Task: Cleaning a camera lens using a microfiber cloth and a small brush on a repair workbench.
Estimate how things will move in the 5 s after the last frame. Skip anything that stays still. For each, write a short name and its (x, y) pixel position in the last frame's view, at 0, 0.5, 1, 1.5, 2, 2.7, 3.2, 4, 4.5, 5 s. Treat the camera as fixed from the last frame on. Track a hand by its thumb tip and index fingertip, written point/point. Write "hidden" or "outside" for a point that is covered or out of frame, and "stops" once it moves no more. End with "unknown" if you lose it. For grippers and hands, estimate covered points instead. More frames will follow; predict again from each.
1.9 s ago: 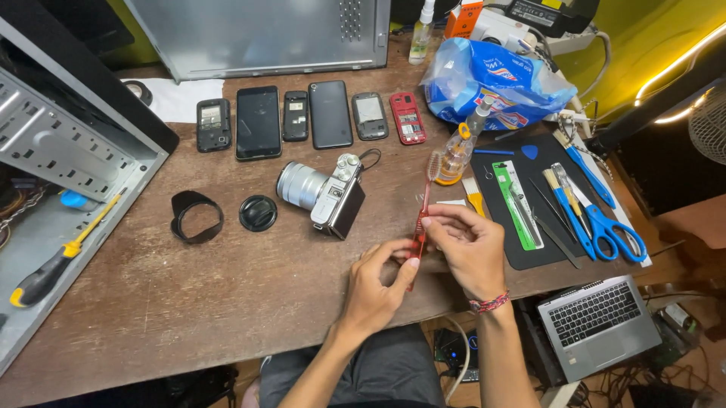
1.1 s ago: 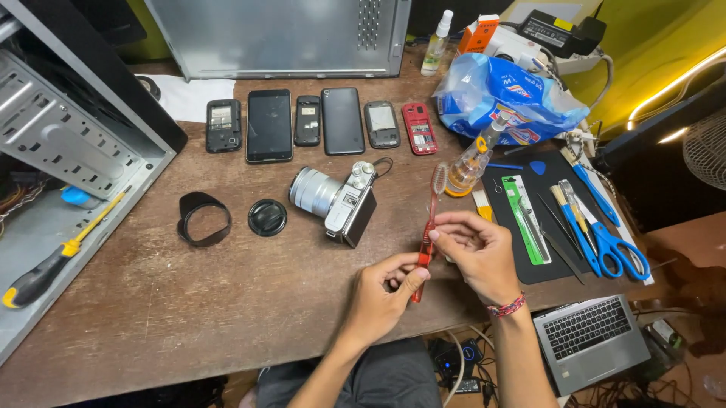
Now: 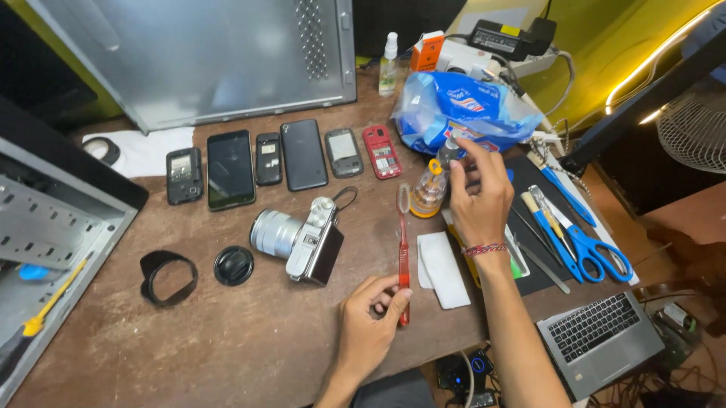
red toothbrush: (404, 255) (411, 256) (385, 271) (353, 290) (359, 307) (440, 305) (432, 346) (432, 353) stops
small clear spray bottle with white label: (447, 156) (459, 163) (445, 261) (374, 310) (363, 338) (369, 324) (377, 324) (389, 303) hidden hidden
left hand: (408, 292)/(408, 284) (415, 291)/(412, 278) (394, 311)/(393, 297) (361, 334)/(360, 317) (338, 333)/(343, 322) (379, 348)/(372, 300) (378, 304)/(397, 298) (397, 274)/(397, 337) (399, 272)/(395, 330) (396, 271)/(389, 331)
right hand: (458, 162)/(456, 139) (454, 157)/(458, 142) (464, 221)/(451, 197) (360, 275)/(353, 263) (363, 300)/(354, 302) (443, 305)/(431, 303) (431, 332)/(425, 331) (429, 335)/(427, 340) (425, 335)/(426, 340) (421, 335)/(422, 340)

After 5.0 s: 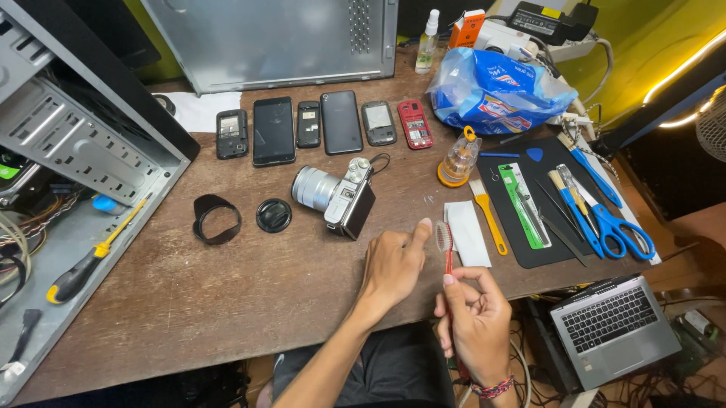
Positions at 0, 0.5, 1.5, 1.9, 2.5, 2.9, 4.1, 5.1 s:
red toothbrush: (451, 295) (452, 295) (451, 296) (449, 299) (447, 291) (446, 289) (444, 281) (439, 279)
small clear spray bottle with white label: hidden hidden hidden hidden hidden hidden (382, 261) (296, 244)
left hand: (429, 220)/(417, 275) (426, 220)/(419, 274) (425, 218)/(409, 267) (422, 215)/(409, 264) (420, 220)/(401, 264) (421, 221)/(402, 265) (379, 249)/(389, 276) (316, 260)/(290, 231)
right hand: (447, 279)/(447, 285) (447, 279)/(447, 285) (445, 280)/(447, 285) (444, 282)/(446, 288) (442, 274)/(443, 280) (441, 274)/(443, 279) (443, 267)/(440, 272) (444, 258)/(432, 263)

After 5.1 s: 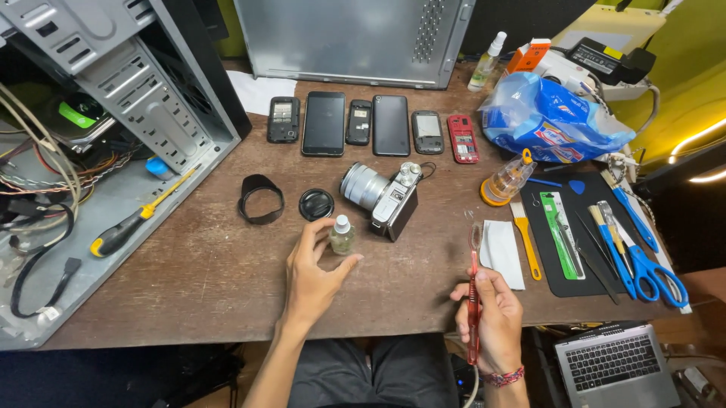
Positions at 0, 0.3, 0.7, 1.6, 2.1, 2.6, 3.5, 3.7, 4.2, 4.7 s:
red toothbrush: (473, 294) (465, 291) (440, 288) (404, 287) (412, 277) (421, 253) (410, 196) (411, 194) (410, 185) (408, 186)
small clear spray bottle with white label: (341, 237) (342, 236) (297, 233) (278, 218) stops
left hand: (358, 256)/(338, 223) (350, 251)/(335, 225) (309, 245)/(292, 222) (345, 268)/(344, 261) (375, 234)/(371, 206) (378, 232)/(374, 212) (385, 234)/(375, 224) stops
right hand: (482, 273)/(467, 276) (474, 270)/(460, 274) (445, 267)/(434, 274) (406, 268)/(398, 276) (412, 261)/(407, 267) (420, 241)/(416, 245) (392, 208)/(393, 198) (394, 206)/(394, 197) (391, 206)/(395, 196) (385, 207)/(388, 193)

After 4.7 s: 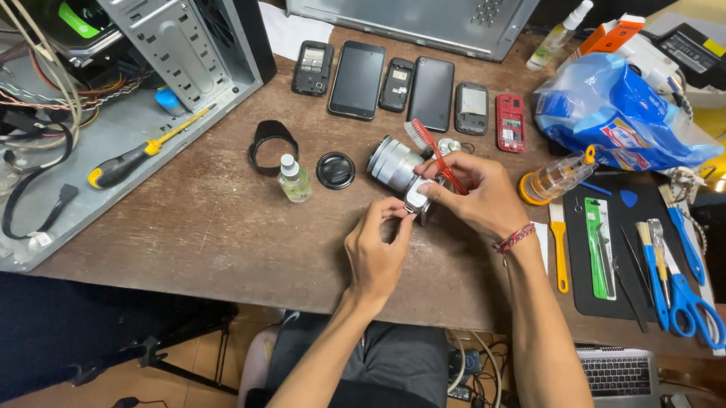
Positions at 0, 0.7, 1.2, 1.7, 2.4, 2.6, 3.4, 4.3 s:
red toothbrush: (445, 168) (447, 166) (449, 164) (471, 195) (439, 242) (437, 240) (427, 243) (429, 252)
left hand: (409, 212)/(401, 207) (409, 214)/(399, 207) (410, 214)/(396, 204) (397, 218)/(391, 204) (390, 222)/(396, 198) stops
right hand: (414, 187)/(420, 172) (418, 183)/(421, 174) (418, 180)/(418, 170) (460, 204)/(439, 190) (438, 258)/(445, 235) (435, 257)/(441, 235) (429, 259)/(432, 237) (429, 263)/(434, 242)

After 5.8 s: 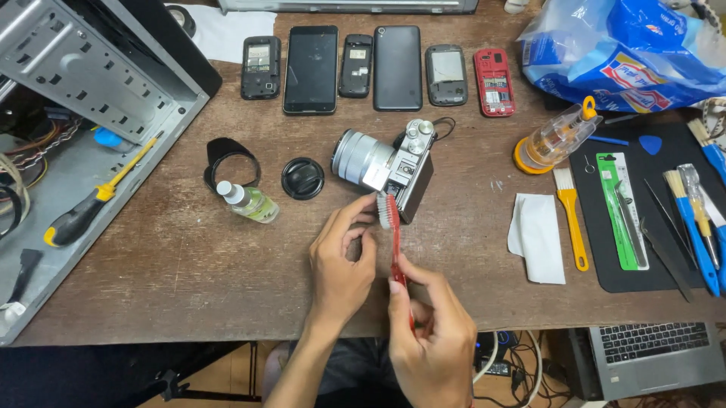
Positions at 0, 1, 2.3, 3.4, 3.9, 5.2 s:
red toothbrush: (397, 269) (395, 235) (389, 259) (418, 234) (413, 220) (415, 237)
silver mirrorless camera: (388, 167) (380, 166) (377, 169) (371, 170) (376, 171) (377, 169)
left hand: (365, 232)/(375, 197) (371, 232)/(370, 188) (365, 234)/(365, 188) (359, 191)/(367, 163) (347, 181)/(368, 165) (371, 192)/(372, 174)
right hand: (399, 283)/(401, 257) (392, 258)/(396, 234) (391, 270)/(395, 246) (450, 259)/(416, 239) (444, 235)/(413, 223) (414, 257)/(418, 230)

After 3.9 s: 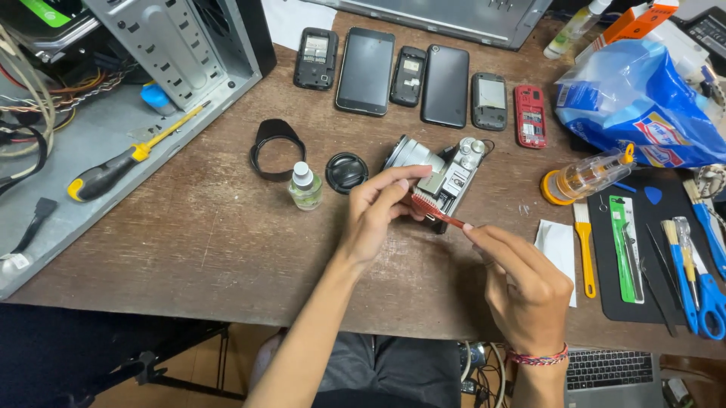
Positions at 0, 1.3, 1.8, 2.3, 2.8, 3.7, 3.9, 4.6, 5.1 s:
red toothbrush: (467, 229) (462, 245) (451, 243) (444, 250) (448, 260) (446, 247) (453, 265) (459, 269) (474, 247)
left hand: (409, 182)/(430, 171) (432, 197)/(430, 180) stops
right hand: (494, 246)/(470, 231) (461, 263)/(463, 239) (451, 262)/(454, 239) (443, 268)/(446, 246) (449, 272)/(452, 249) (452, 266)/(450, 242) (454, 281)/(453, 256) (462, 283)/(460, 260) (475, 262)/(474, 240)

